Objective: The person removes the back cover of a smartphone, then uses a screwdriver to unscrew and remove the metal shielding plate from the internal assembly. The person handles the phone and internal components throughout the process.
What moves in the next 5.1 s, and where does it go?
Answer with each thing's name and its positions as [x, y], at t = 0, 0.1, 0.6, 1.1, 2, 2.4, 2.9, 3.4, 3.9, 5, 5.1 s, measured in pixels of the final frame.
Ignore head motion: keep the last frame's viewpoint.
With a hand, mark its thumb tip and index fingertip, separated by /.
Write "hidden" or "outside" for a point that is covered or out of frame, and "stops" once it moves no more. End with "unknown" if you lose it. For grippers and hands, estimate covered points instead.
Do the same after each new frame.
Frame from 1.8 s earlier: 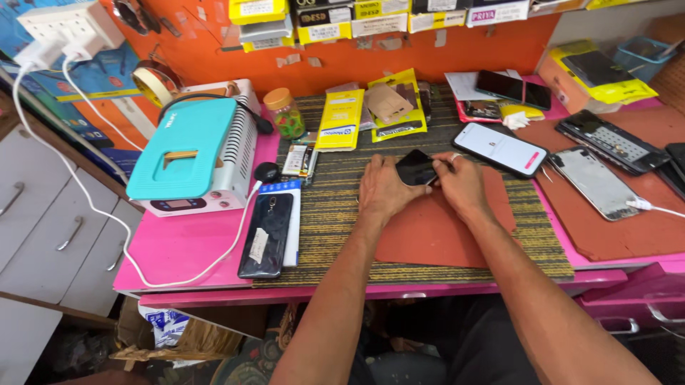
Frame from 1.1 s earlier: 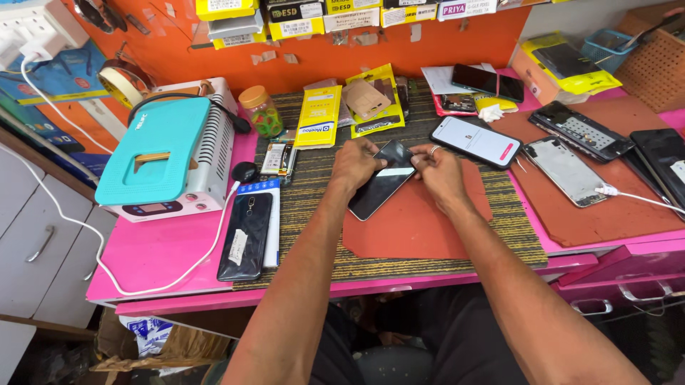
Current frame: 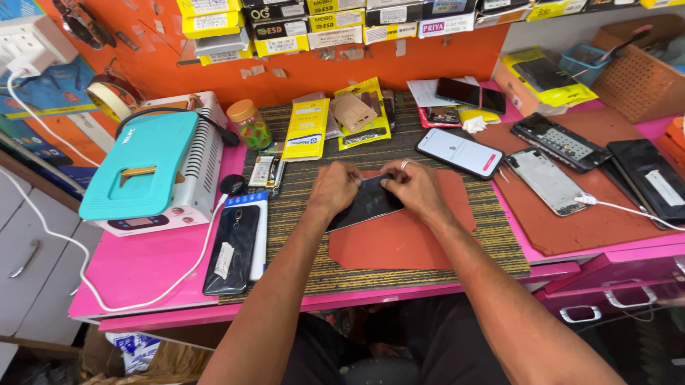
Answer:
black-screen smartphone with silver-white back: [366, 201] [366, 202] [367, 199] [378, 188] [368, 214] [368, 212] [358, 215] [368, 216] [371, 214] [357, 164] [357, 165]
braided green-white charging cable: hidden hidden hidden [572, 229] [543, 238] [546, 235] [511, 194] [484, 206] [499, 205] [505, 210] [504, 211]
left hand: [355, 181]/[359, 177] [359, 186]/[358, 182] [368, 195]/[362, 177] [373, 193]/[373, 180] [489, 249]/[485, 223] [492, 219]/[495, 216] [437, 154]/[424, 148] [381, 169]/[370, 165] [386, 216]/[361, 195] [380, 158]/[384, 150] [378, 159]/[382, 149]
right hand: [384, 185]/[384, 171] [383, 185]/[384, 173] [404, 164]/[393, 170] [409, 161]/[397, 168] [398, 165]/[391, 169] [398, 164]/[393, 168] [412, 157]/[407, 152] [382, 180]/[378, 172] [392, 171]/[385, 164] [406, 159]/[408, 153] [407, 158]/[411, 153]

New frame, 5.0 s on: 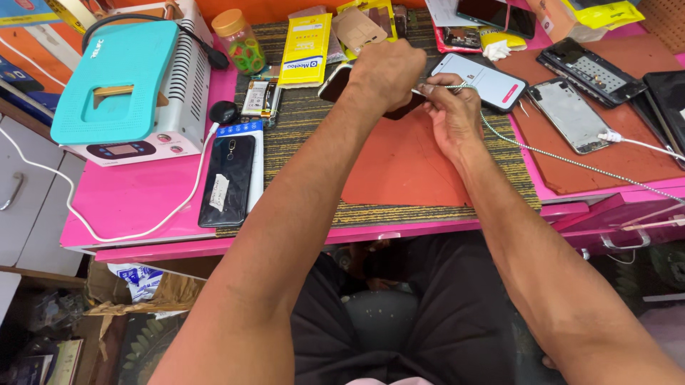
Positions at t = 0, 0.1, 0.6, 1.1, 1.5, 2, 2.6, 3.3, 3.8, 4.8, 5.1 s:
black-screen smartphone with silver-white back: [372, 92] [372, 93] [372, 91] [373, 92] [370, 93] [372, 99] [373, 103] [392, 137] [396, 135] stops
braided green-white charging cable: [541, 151] [539, 152] [534, 149] [523, 149] [528, 155] [529, 151] [517, 160] [567, 165] stops
small SIM card tray: hidden hidden hidden hidden hidden hidden hidden hidden hidden [365, 113] [350, 121]
left hand: [399, 86]/[406, 75] [397, 86]/[404, 74] [405, 89]/[411, 70] [413, 89]/[418, 73] [411, 92]/[415, 74] [405, 97]/[409, 82] [398, 94]/[399, 83] [387, 115]/[384, 104] [364, 102]/[364, 105] [360, 109]/[368, 105] [337, 114]/[347, 113]
right hand: [429, 88]/[433, 81] [431, 87]/[436, 81] [429, 88]/[434, 83] [428, 89]/[434, 83] [420, 87]/[423, 84] [422, 100]/[428, 88] [459, 78]/[463, 68] [510, 67]/[495, 66] [392, 134]/[395, 115] stops

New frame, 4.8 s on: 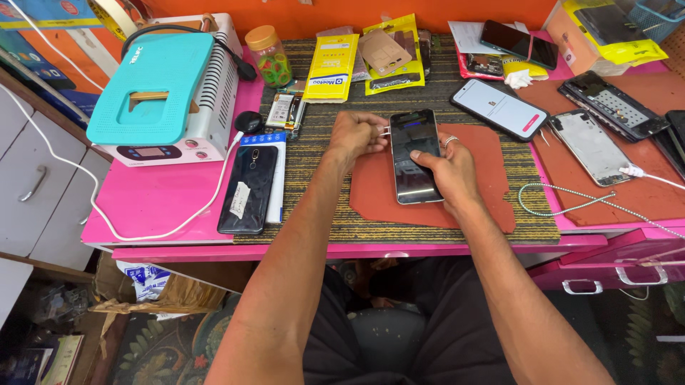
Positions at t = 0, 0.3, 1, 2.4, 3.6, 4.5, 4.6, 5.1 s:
black-screen smartphone with silver-white back: [416, 156] [417, 156] [418, 155] [399, 151] [398, 152] [397, 153] [397, 154] [401, 148]
small SIM card tray: [384, 130] [369, 137] [358, 138] hidden hidden hidden hidden [350, 142]
left hand: [380, 126]/[388, 123] [356, 131]/[367, 130] [354, 137]/[346, 135] [403, 146]/[399, 159] [403, 145]/[398, 159] [406, 147]/[400, 159] [407, 148]/[396, 161] [411, 140]/[410, 143]
right hand: [414, 154]/[417, 137] [415, 154]/[419, 136] [415, 154]/[420, 139] [430, 134]/[447, 141] [436, 133]/[444, 134] [440, 136]/[442, 140] [440, 138]/[442, 142] [424, 147]/[423, 141]

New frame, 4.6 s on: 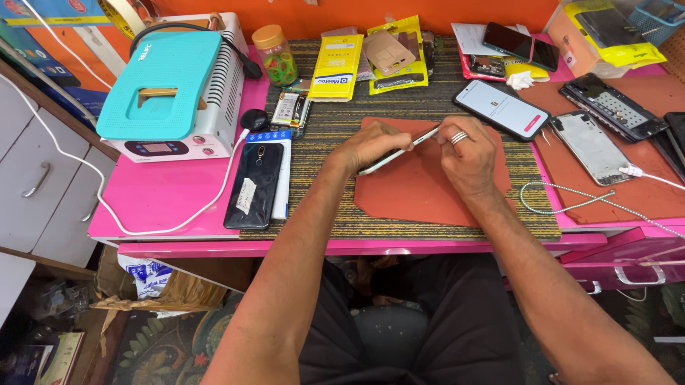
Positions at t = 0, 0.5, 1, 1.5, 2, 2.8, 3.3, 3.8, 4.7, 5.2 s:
black-screen smartphone with silver-white back: [400, 151] [405, 144] [390, 127] [388, 126] [394, 129] [402, 150] [406, 153] [407, 150] [421, 152] [441, 138]
left hand: [410, 144]/[399, 158] [415, 137]/[413, 141] [407, 116]/[380, 108] [408, 116]/[374, 100] [413, 122]/[369, 92] [419, 140]/[421, 146] [421, 147]/[412, 157] [421, 140]/[412, 153] [431, 132]/[434, 119] [417, 119]/[360, 115]
right hand: [443, 135]/[445, 139] [427, 144]/[426, 138] [418, 163]/[410, 142] [416, 165]/[408, 142] [422, 160]/[416, 149] [445, 141]/[461, 131] [450, 138]/[466, 147] [457, 135]/[462, 141] [464, 132]/[463, 122] [465, 145]/[498, 143]

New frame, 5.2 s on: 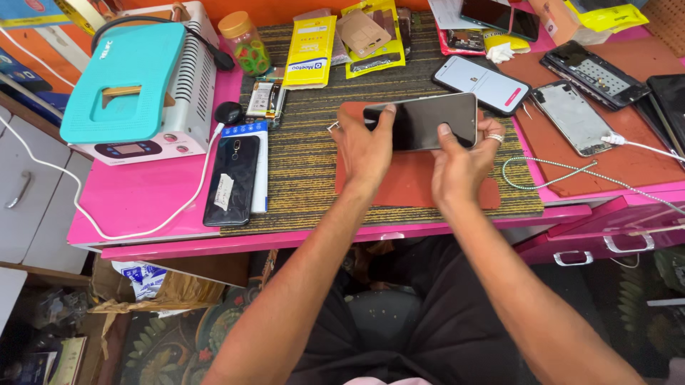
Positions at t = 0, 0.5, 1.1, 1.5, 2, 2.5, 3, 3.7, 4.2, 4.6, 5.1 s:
black-screen smartphone with silver-white back: [420, 123] [386, 131] [409, 138] [413, 140] [415, 149] [405, 148] [409, 145] [404, 147] [402, 152] stops
left hand: [394, 105]/[338, 105] [389, 138]/[392, 102] [387, 162]/[423, 127] [390, 162]/[428, 130] [390, 164]/[426, 133] [400, 169]/[404, 108] [423, 165]/[409, 101] [410, 176]/[422, 120] [404, 179]/[426, 123] [405, 177]/[431, 127] [405, 178]/[437, 135]
right hand: [444, 129]/[476, 124] [401, 200]/[404, 171] [434, 132]/[453, 137] [439, 132]/[460, 141] [454, 144]/[453, 150] [429, 151]/[426, 150] [465, 127]/[450, 116] [457, 145]/[447, 125] [460, 145]/[453, 125] [458, 146]/[449, 129] [463, 139]/[451, 139]

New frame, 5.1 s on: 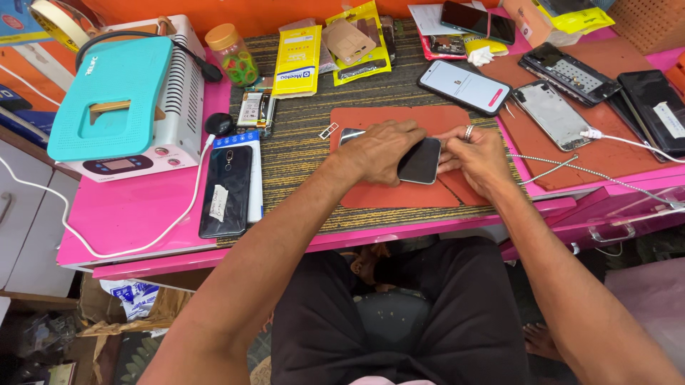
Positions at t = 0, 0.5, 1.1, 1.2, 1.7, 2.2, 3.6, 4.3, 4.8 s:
black-screen smartphone with silver-white back: [391, 156] [401, 153] [396, 126] [396, 128] [408, 137] [400, 131] [398, 114] [398, 134] [396, 146]
left hand: [393, 180]/[422, 137] [394, 176]/[434, 145] [417, 109]/[376, 107] [418, 110]/[376, 108] [427, 140]/[401, 115] [414, 143]/[408, 109] [426, 111]/[372, 94] [413, 149]/[402, 100] [409, 165]/[399, 110]
right hand: [447, 139]/[435, 140] [454, 151]/[445, 144] [423, 144]/[417, 135] [425, 141]/[418, 134] [446, 104]/[438, 102] [447, 106]/[447, 107] [426, 149]/[413, 129] [445, 126]/[438, 109] [438, 124]/[434, 107]

